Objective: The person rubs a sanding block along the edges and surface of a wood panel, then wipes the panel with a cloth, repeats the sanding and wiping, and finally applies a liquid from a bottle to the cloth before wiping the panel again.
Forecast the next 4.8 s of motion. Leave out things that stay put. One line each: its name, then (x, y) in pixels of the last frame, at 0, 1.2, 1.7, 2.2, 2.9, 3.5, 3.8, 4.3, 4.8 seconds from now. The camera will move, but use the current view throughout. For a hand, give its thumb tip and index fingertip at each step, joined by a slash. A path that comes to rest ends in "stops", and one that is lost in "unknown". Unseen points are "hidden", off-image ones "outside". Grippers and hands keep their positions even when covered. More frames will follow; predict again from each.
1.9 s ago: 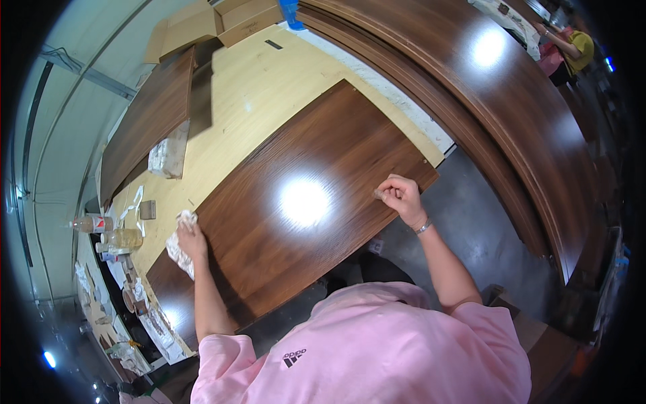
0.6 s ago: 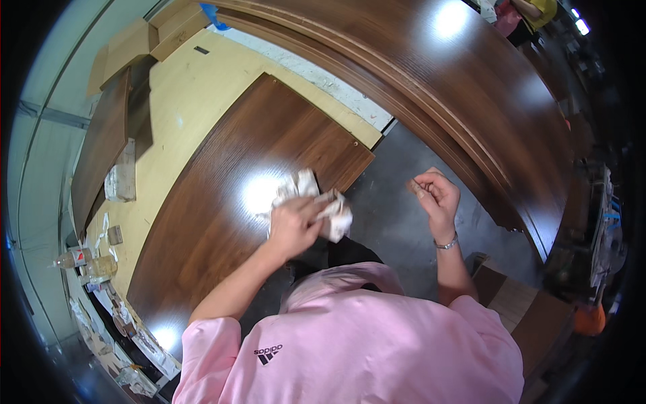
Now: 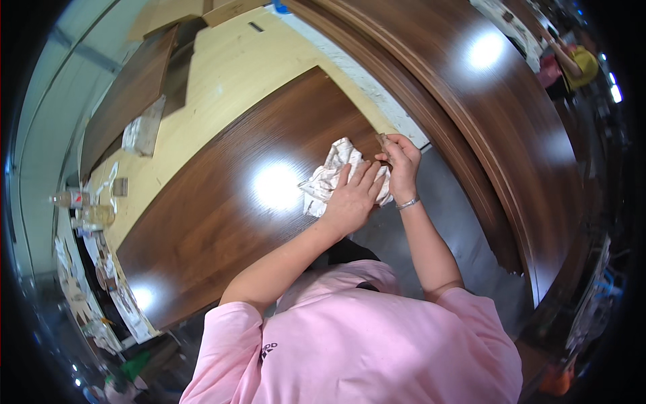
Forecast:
stained white cloth: (340, 178) (170, 302) (185, 294) (211, 285) (162, 286) (170, 287) (153, 285) (138, 262) (140, 253)
small flat brown sandpaper strip: (383, 140) (394, 138) (258, 209) (245, 214) (210, 231) (133, 306) stops
left hand: (373, 210)/(379, 177) (185, 299)/(167, 290) (193, 296)/(186, 285) (224, 297)/(224, 286) (180, 290)/(165, 273) (136, 309)/(131, 307) (153, 304)/(145, 298) (165, 302)/(152, 294) (162, 303)/(153, 298)
right hand: (386, 140)/(381, 140) (393, 123)/(389, 121) (252, 208)/(254, 208) (240, 213)/(242, 212) (205, 232)/(204, 223) (181, 300)/(164, 285) (164, 296)/(151, 285) (144, 271)/(135, 262) (146, 261)/(136, 251)

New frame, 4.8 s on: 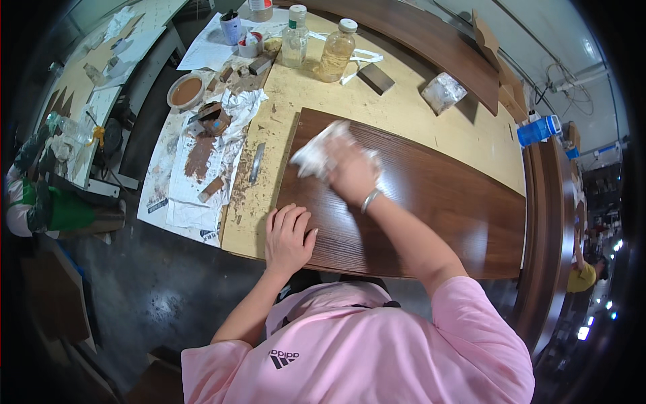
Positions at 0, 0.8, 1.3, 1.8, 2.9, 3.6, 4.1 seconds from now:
stained white cloth: (331, 154) (424, 157) (301, 217) (305, 193) (277, 241) (357, 252) (280, 250)
left hand: (313, 232)/(308, 216) (312, 226)/(304, 209) (333, 242)/(313, 212) (305, 207)/(307, 181) (272, 257)/(271, 227) (346, 269)/(364, 242) (283, 265)/(288, 246)
right hand: (329, 167)/(328, 145) (415, 156)/(421, 140) (317, 205)/(308, 191) (378, 155)/(393, 134) (376, 155)/(391, 136) (376, 149)/(389, 131) (376, 147)/(390, 128)

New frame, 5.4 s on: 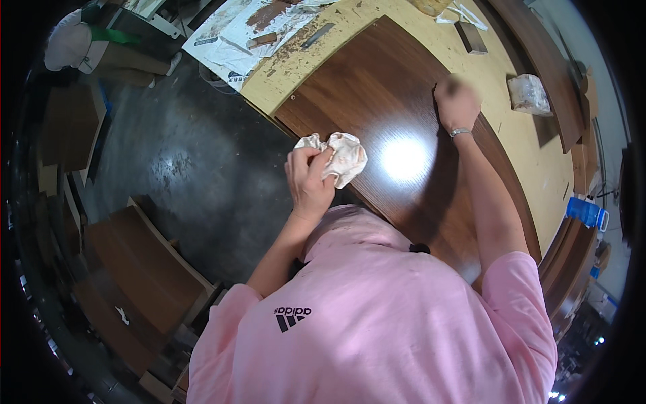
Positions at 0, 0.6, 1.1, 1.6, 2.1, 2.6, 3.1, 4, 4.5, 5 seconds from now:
stained white cloth: (334, 158) (253, 104) (273, 118) (387, 168) (302, 87) (410, 146) (479, 156) (475, 175) (218, 14) (289, 32)
dark brown wood panel: (419, 157) (419, 157) (419, 157) (419, 157) (419, 157) (419, 157) (419, 157) (419, 157) (449, 206) (485, 149)
left hand: (325, 172)/(330, 154) (250, 111)/(241, 95) (271, 129)/(273, 112) (398, 198)/(412, 179) (301, 96)/(309, 73) (402, 160)/(421, 153) (477, 167)/(492, 160) (476, 181)/(491, 173) (215, 9)/outside outside
right hand: (438, 84)/(457, 87) (440, 87)/(458, 89) (441, 88)/(459, 90) (440, 86)/(459, 88) (400, 156)/(418, 131) (437, 325)/(457, 331) (425, 269)/(459, 248) (421, 266)/(436, 251) (446, 296)/(463, 275) (564, 261)/(573, 254)

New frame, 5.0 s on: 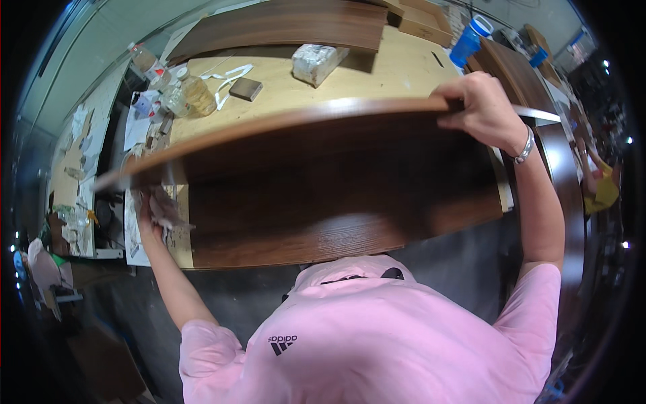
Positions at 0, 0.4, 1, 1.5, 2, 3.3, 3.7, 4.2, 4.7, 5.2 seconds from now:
stained white cloth: (164, 209) (169, 183) (186, 215) (205, 216) (210, 241) (266, 200) (279, 192) (281, 183) (279, 187) (273, 187)
dark brown wood panel: (318, 141) (303, 111) (312, 168) (322, 177) (329, 186) (314, 192) stops
small flat brown sandpaper strip: (155, 227) (155, 227) (155, 227) (155, 227) (155, 227) (155, 227) (162, 226) (170, 205) (162, 202) hidden
left hand: (144, 193)/(149, 186) (139, 163)/(144, 165) (170, 182)/(176, 191) (192, 187)/(181, 194) (204, 214)/(192, 220) (245, 188)/(232, 179) (163, 230)/(156, 224) (176, 210)/(171, 204) (202, 152)/(200, 141) (250, 90)/(254, 86)
right hand: (441, 119)/(444, 101) (415, 52)/(438, 49) (408, 93)/(428, 98) (382, 111)/(398, 114) (464, 128)/(473, 119) (370, 141)/(378, 119) (278, 197)/(271, 178) (280, 188)/(273, 169) (274, 197)/(271, 177) (263, 196)/(267, 178)

